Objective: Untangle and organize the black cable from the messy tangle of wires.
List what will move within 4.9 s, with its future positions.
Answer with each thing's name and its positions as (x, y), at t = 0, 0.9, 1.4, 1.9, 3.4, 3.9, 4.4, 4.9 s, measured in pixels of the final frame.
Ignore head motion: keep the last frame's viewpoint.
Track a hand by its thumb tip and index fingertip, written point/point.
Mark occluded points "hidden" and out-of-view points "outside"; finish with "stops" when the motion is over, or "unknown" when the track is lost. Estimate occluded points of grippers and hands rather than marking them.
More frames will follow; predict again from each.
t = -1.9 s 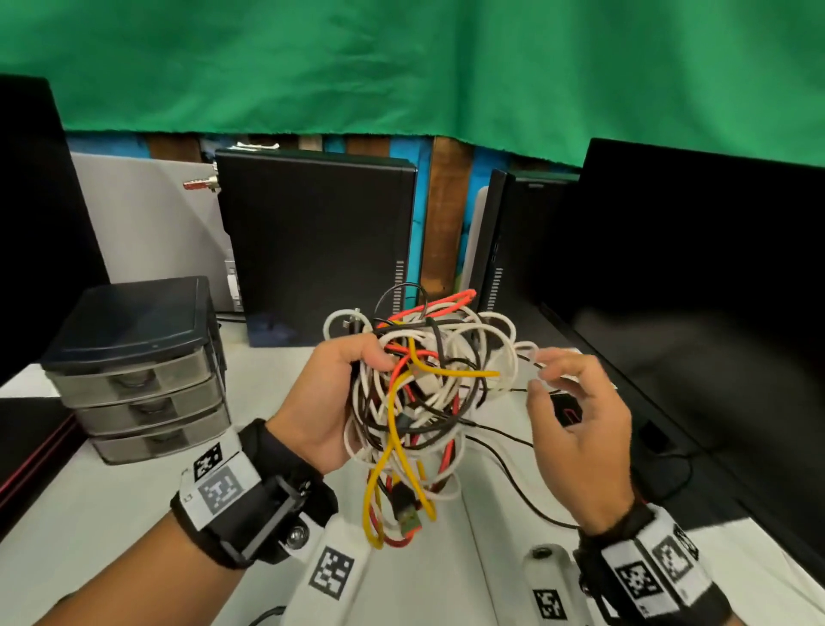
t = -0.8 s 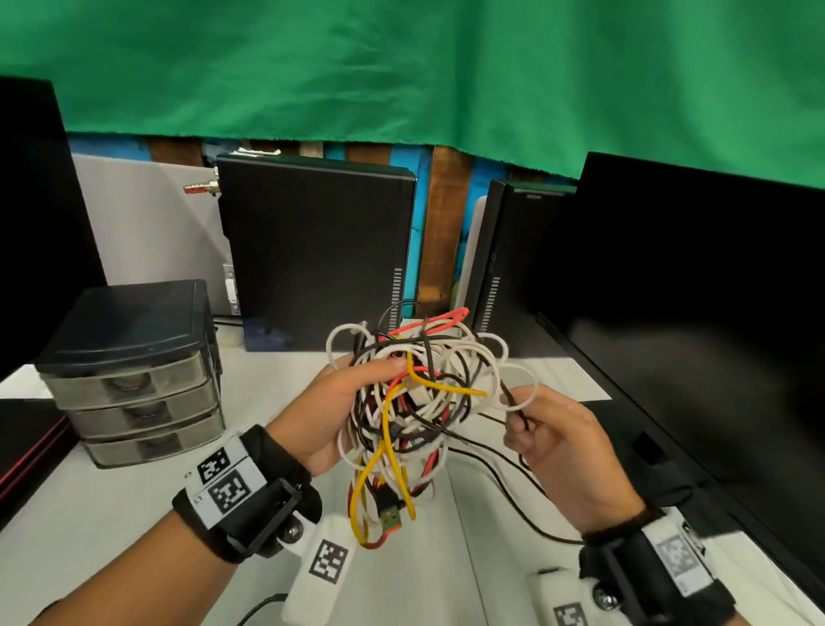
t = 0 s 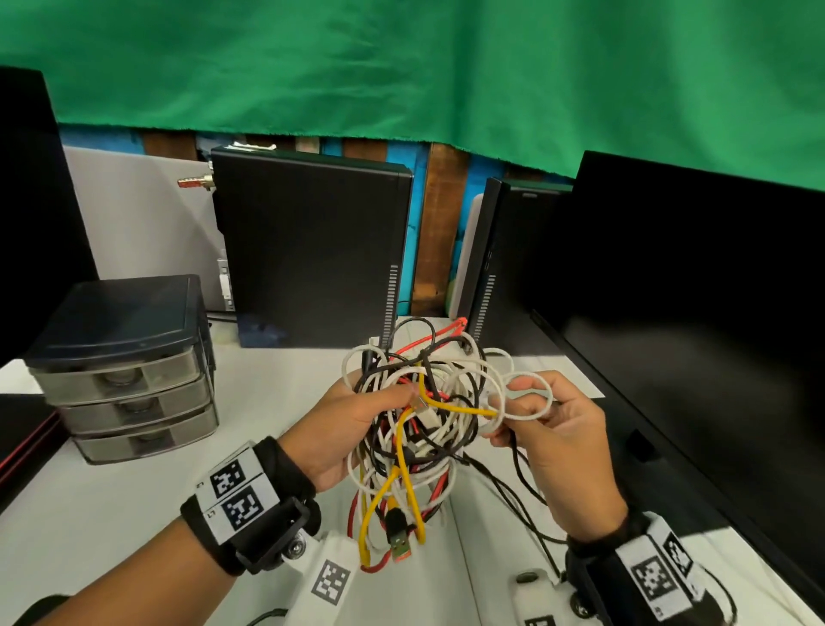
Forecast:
tangled bundle of multicolored wires: (419, 419) (417, 443) (409, 447) (362, 447) (351, 407) (358, 351) (357, 410) (313, 358)
long black cable: (509, 488) (502, 489) (487, 451) (470, 284) (401, 427) (379, 428) (361, 230) (437, 444)
left hand: (419, 387)/(422, 383) (428, 411)/(423, 384) (416, 417)/(405, 390) (374, 409)/(361, 392) (372, 377)/(361, 348) (361, 369)/(326, 353) (353, 413)/(336, 404) (309, 351)/(305, 352)
right hand: (496, 403)/(506, 394) (472, 422)/(473, 425) (506, 409)/(521, 402) (537, 223)/(544, 179) (335, 314)/(342, 332) (391, 228)/(386, 260) (425, 110)/(413, 164) (506, 277)/(521, 269)

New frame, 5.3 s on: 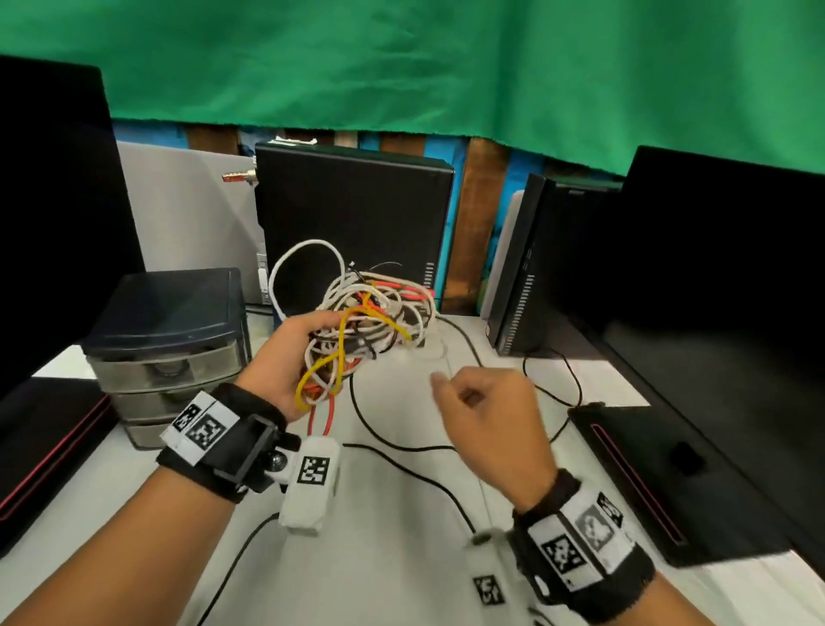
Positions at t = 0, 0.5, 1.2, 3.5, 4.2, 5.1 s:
tangled bundle of multicolored wires: (361, 323) (348, 293) (228, 217) (293, 244) (279, 255) (320, 276)
long black cable: (470, 355) (518, 366) (492, 371) (489, 501) (476, 437) (496, 435)
left hand: (350, 318)/(362, 330) (332, 289)/(352, 294) (216, 219)/(238, 218) (261, 256)/(300, 240) (262, 252)/(288, 237) (303, 278)/(335, 266)
right hand: (433, 373)/(440, 407) (401, 355)/(390, 379) (541, 425)/(543, 442) (385, 266)/(401, 242) (429, 506)/(428, 509) (536, 381)/(529, 374)

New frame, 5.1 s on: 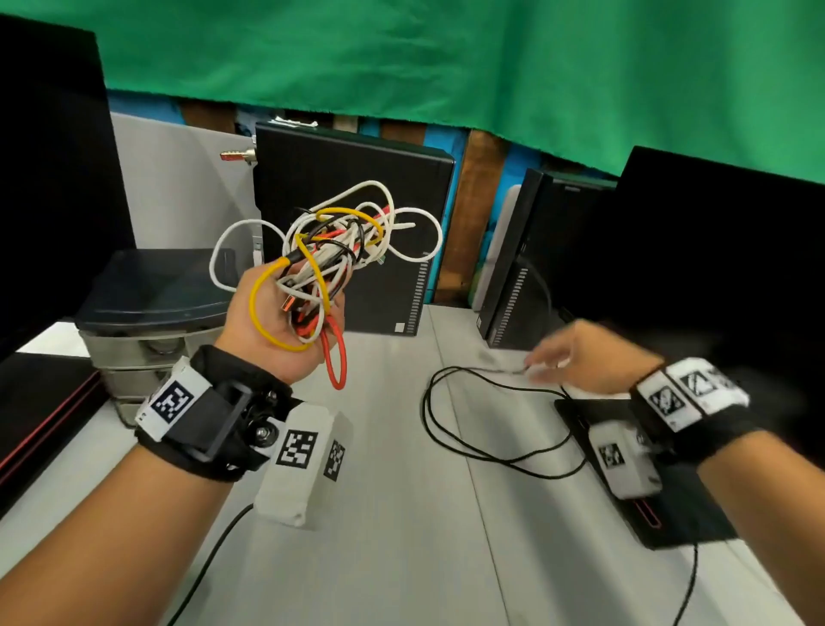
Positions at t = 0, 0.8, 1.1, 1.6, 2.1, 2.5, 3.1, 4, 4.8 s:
tangled bundle of multicolored wires: (325, 258) (447, 345) (465, 352) (489, 384) (495, 388) (474, 359) (492, 364) (499, 387) (494, 418)
long black cable: (490, 419) (543, 461) stops
left hand: (309, 259)/(339, 248) (439, 345)/(447, 335) (452, 363)/(459, 332) (483, 388)/(475, 359) (472, 387)/(476, 360) (461, 364)/(458, 332) (479, 391)/(472, 340) (483, 401)/(499, 360) (501, 425)/(521, 384)
right hand: (529, 370)/(521, 363) (510, 393)/(508, 386) (563, 377)/(559, 379) (558, 374)/(561, 341) (552, 382)/(566, 370) (600, 354)/(598, 359) (567, 394)/(567, 393) (543, 383)/(547, 359) (517, 438)/(518, 436)

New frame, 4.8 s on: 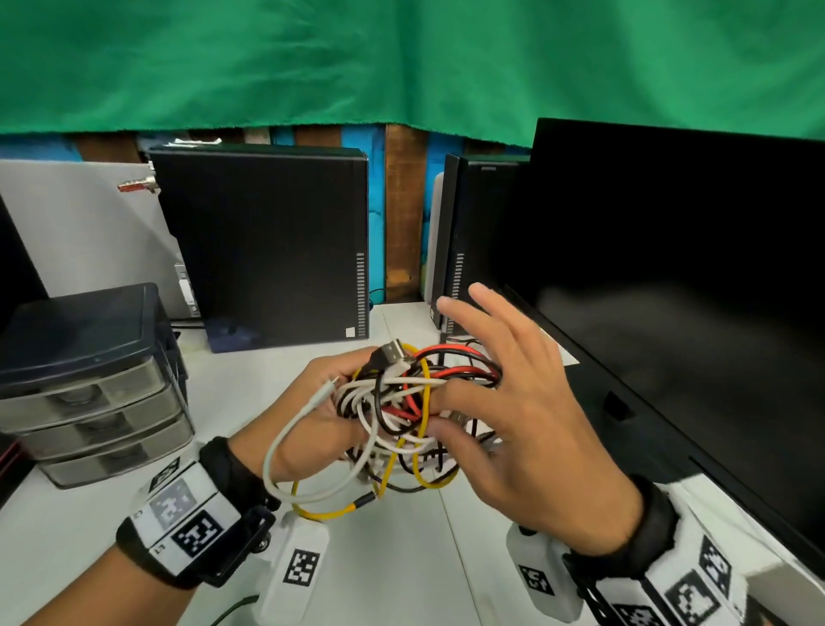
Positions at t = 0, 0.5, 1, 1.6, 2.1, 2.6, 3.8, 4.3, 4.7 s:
tangled bundle of multicolored wires: (406, 410) (387, 387) (386, 391) (391, 386) (378, 386) (382, 383) (438, 483) (448, 475) (397, 384)
left hand: (416, 416)/(429, 372) (385, 369)/(385, 340) (394, 385)/(391, 362) (382, 409)/(377, 353) (365, 411)/(358, 366) (381, 406)/(365, 359) (439, 453)/(434, 442) (451, 449)/(437, 447) (382, 386)/(384, 361)
right hand: (429, 427)/(432, 425) (444, 393)/(446, 392) (424, 404)/(417, 376) (440, 372)/(437, 387) (437, 386)/(426, 392) (445, 377)/(453, 389) (452, 451)/(445, 459) (498, 366)/(489, 374) (486, 383)/(468, 389)

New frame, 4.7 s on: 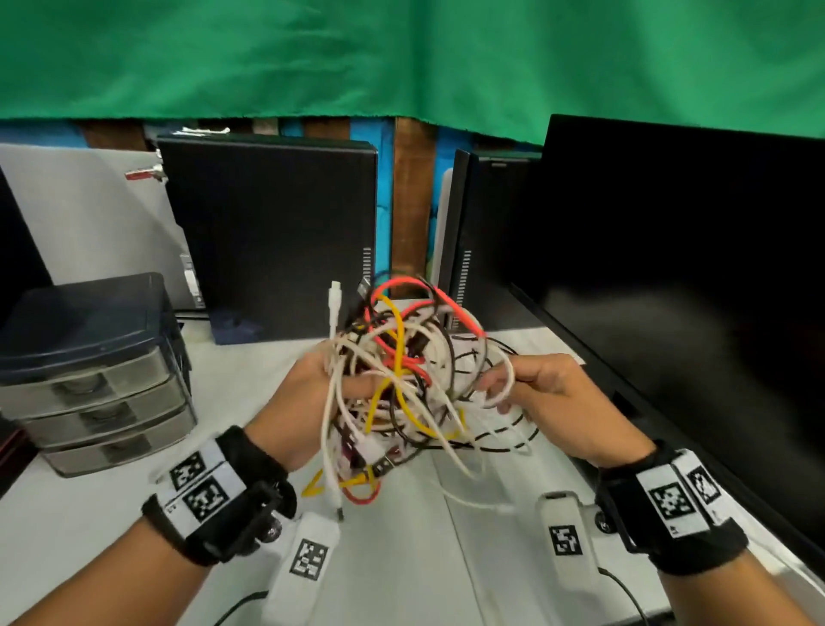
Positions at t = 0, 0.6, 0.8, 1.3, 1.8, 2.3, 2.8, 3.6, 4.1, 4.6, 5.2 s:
tangled bundle of multicolored wires: (406, 381) (406, 385) (419, 396) (407, 390) (392, 393) (402, 395) (407, 402) (403, 408) (377, 392) (346, 371) (368, 343)
left hand: (392, 382)/(394, 357) (402, 388)/(417, 380) (423, 400)/(427, 383) (407, 369)/(404, 355) (387, 363)/(385, 345) (400, 376)/(391, 353) (406, 383)/(393, 356) (402, 390)/(390, 368) (368, 369)/(358, 357) (337, 364)/(330, 346) (354, 342)/(345, 317)
right hand: (495, 382)/(477, 387) (448, 397)/(438, 418) (450, 405)/(437, 412) (447, 389)/(429, 394) (426, 406)/(437, 386) (455, 380)/(445, 370) (448, 392)/(450, 386) (432, 392)/(421, 421) (451, 375)/(425, 384) (465, 369)/(463, 406) (426, 415)/(410, 432)

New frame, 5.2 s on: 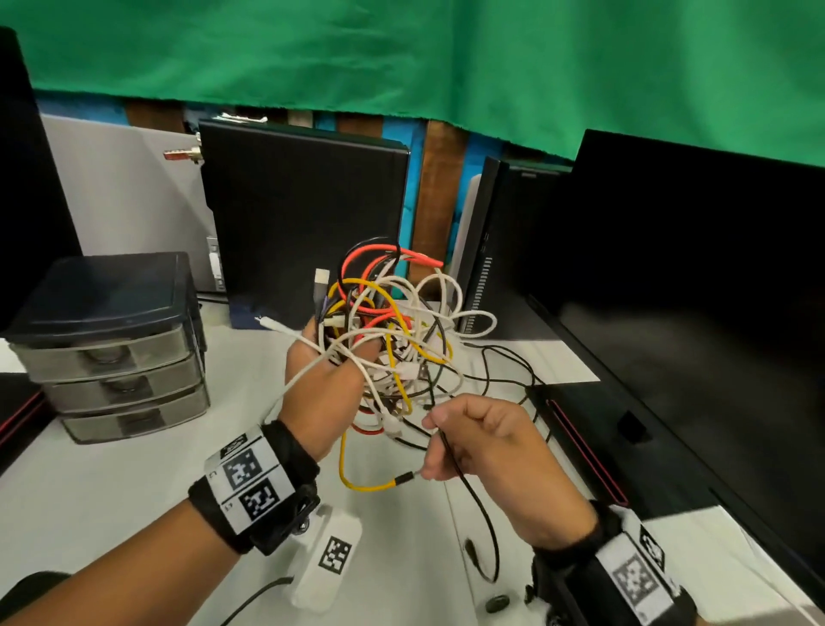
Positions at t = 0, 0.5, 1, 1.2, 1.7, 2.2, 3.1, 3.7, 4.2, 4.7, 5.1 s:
tangled bundle of multicolored wires: (389, 338) (418, 357) (414, 365) (423, 382) (424, 429) (392, 424) (417, 431) (420, 471) (390, 425) (339, 392) (339, 409)
left hand: (375, 336)/(368, 310) (404, 369)/(411, 344) (413, 377)/(417, 354) (416, 393)/(428, 369) (423, 440)/(429, 403) (386, 411)/(405, 387) (409, 431)/(423, 414) (417, 446)/(410, 451) (394, 401)/(389, 405) (337, 355)/(336, 357) (339, 376)/(331, 379)
right hand: (441, 415)/(425, 430) (458, 393)/(465, 415) (488, 404)/(477, 427) (453, 427)/(444, 442) (569, 350)/(574, 359) (512, 420)/(507, 398) (454, 407)/(447, 413) (448, 396)/(431, 402) (555, 344)/(545, 341) (551, 341)/(551, 335) (487, 374)/(500, 404)

